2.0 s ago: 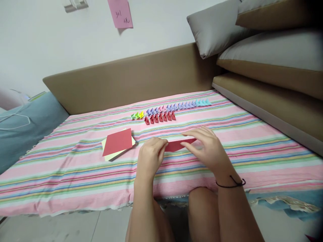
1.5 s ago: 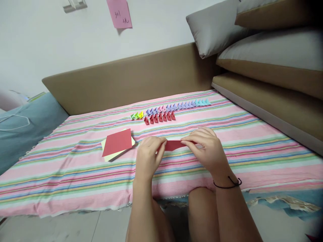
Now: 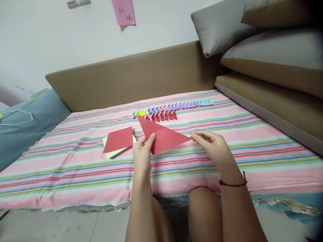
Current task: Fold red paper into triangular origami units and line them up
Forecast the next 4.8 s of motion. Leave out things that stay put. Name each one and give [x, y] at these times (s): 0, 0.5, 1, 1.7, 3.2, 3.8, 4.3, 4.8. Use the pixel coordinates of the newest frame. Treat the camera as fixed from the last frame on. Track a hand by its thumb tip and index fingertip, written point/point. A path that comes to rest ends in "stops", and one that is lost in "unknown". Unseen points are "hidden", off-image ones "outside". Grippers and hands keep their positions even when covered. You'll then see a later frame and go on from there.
red paper sheet with creases: [162, 137] [159, 136] [165, 139] [178, 146] [176, 136] [179, 142] [179, 142] [176, 143]
left hand: [155, 134]/[156, 133] [152, 133]/[153, 133] [151, 130]/[157, 126] [158, 136]/[154, 130] [146, 136]/[148, 134] [170, 141]/[175, 141] [165, 141]/[173, 141] [165, 139]/[172, 141]
right hand: [193, 136]/[191, 135] [194, 138]/[192, 132] [184, 140]/[178, 135] [196, 140]/[194, 135] [198, 135]/[197, 134] [185, 139]/[183, 139] [191, 139]/[189, 143] [185, 140]/[182, 142]

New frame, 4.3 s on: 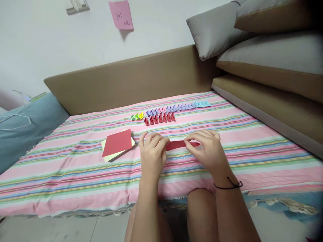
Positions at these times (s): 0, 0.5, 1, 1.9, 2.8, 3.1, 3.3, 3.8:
red paper sheet with creases: [177, 145] [174, 145] [169, 144] [177, 137] [176, 141] [175, 142] [175, 141] [175, 146]
left hand: [163, 143]/[171, 143] [163, 142]/[170, 143] [159, 142]/[164, 143] [136, 139]/[140, 137] [169, 141]/[167, 143] [170, 143]/[168, 144] [166, 140]/[162, 136] [171, 143]/[177, 142]
right hand: [189, 141]/[187, 145] [182, 142]/[180, 144] [199, 139]/[197, 135] [207, 134]/[207, 135] [195, 138]/[195, 138] [190, 141]/[187, 138] [187, 138]/[183, 139] [178, 142]/[174, 146]

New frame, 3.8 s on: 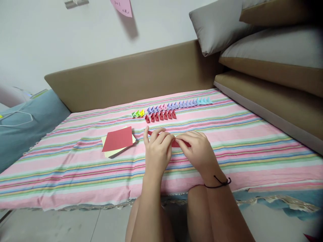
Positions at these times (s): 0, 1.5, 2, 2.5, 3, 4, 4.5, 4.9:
red paper sheet with creases: [175, 143] [176, 145] [184, 134] [182, 134] [180, 134] [174, 131] [171, 141] [176, 137]
loose red and pale yellow paper sheets: [118, 139] [118, 139] [127, 136] [122, 138] [116, 142] [117, 139] stops
left hand: [172, 140]/[178, 139] [167, 141]/[171, 142] [140, 148]/[135, 138] [131, 149]/[128, 144] [122, 152]/[122, 154] [165, 131]/[166, 128] [161, 132]/[160, 132] [159, 130]/[158, 128]
right hand: [178, 139]/[174, 143] [187, 141]/[185, 142] [201, 135]/[201, 137] [199, 136]/[200, 138] [197, 137]/[197, 137] [193, 130]/[190, 126] [189, 152]/[181, 137] [196, 130]/[198, 117]

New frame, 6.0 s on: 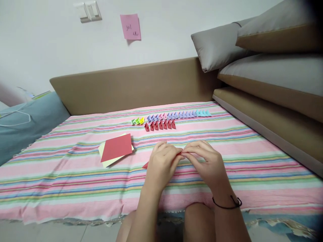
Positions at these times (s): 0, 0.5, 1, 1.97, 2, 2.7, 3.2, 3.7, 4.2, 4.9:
red paper sheet with creases: [181, 156] [192, 148] [167, 154] [176, 148] [176, 148] [182, 147] [184, 153] [183, 147] [179, 136] [171, 142]
left hand: [181, 156]/[183, 154] [143, 143]/[143, 140] [161, 148]/[166, 149] [172, 145]/[176, 141] [169, 143]/[174, 141] [174, 146]/[174, 143] [172, 148]/[176, 147] [165, 147]/[161, 156] [160, 142]/[158, 138] [171, 142]/[163, 134]
right hand: [186, 152]/[183, 154] [209, 147]/[206, 146] [211, 148]/[208, 148] [193, 148]/[196, 153] [194, 148]/[197, 153] [198, 148]/[198, 145] [197, 151]/[194, 146] [198, 150]/[206, 160] [198, 146]/[198, 149] [186, 145]/[185, 140]

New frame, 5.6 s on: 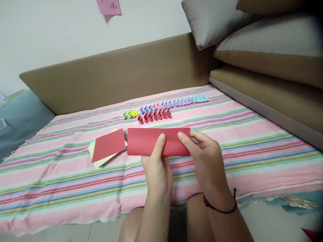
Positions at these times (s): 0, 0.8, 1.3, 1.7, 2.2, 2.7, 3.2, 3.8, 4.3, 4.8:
red paper sheet with creases: [158, 142] [158, 142] [158, 142] [158, 142] [164, 144] [165, 139] [164, 140] [163, 140] [164, 140] [166, 142]
left hand: [164, 135]/[150, 127] [162, 134]/[148, 127] [161, 135]/[148, 128] [164, 133]/[152, 129] [177, 146]/[168, 143] [173, 139]/[167, 137] [172, 139]/[167, 138] [172, 140]/[167, 139] [173, 141]/[167, 140] [176, 142]/[170, 141]
right hand: [180, 134]/[179, 139] [180, 134]/[178, 140] [180, 134]/[178, 140] [181, 136]/[180, 137] [180, 142]/[178, 144] [178, 138]/[176, 140] [178, 139]/[175, 141] [178, 140]/[175, 141] [177, 143]/[175, 142] [180, 140]/[176, 142]

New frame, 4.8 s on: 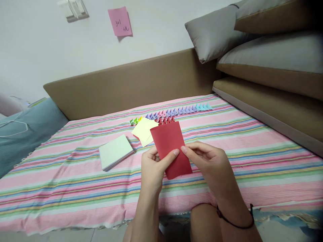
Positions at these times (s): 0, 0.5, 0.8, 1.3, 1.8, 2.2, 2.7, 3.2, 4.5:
red paper sheet with creases: [171, 149] [171, 150] [171, 150] [172, 149] [172, 150] [172, 150] [172, 150] [172, 150] [179, 154]
left hand: [180, 150]/[175, 148] [179, 150]/[175, 149] [179, 150]/[175, 149] [179, 150]/[175, 149] [179, 150]/[175, 148] [179, 150]/[176, 149] [180, 150]/[175, 148] [180, 150]/[175, 149] [171, 151]/[170, 149]
right hand: [183, 148]/[180, 150] [182, 148]/[180, 150] [182, 148]/[180, 150] [188, 143]/[180, 146] [185, 146]/[179, 148] [183, 148]/[181, 151] [183, 149]/[180, 150] [184, 148]/[180, 150] [186, 148]/[183, 147]

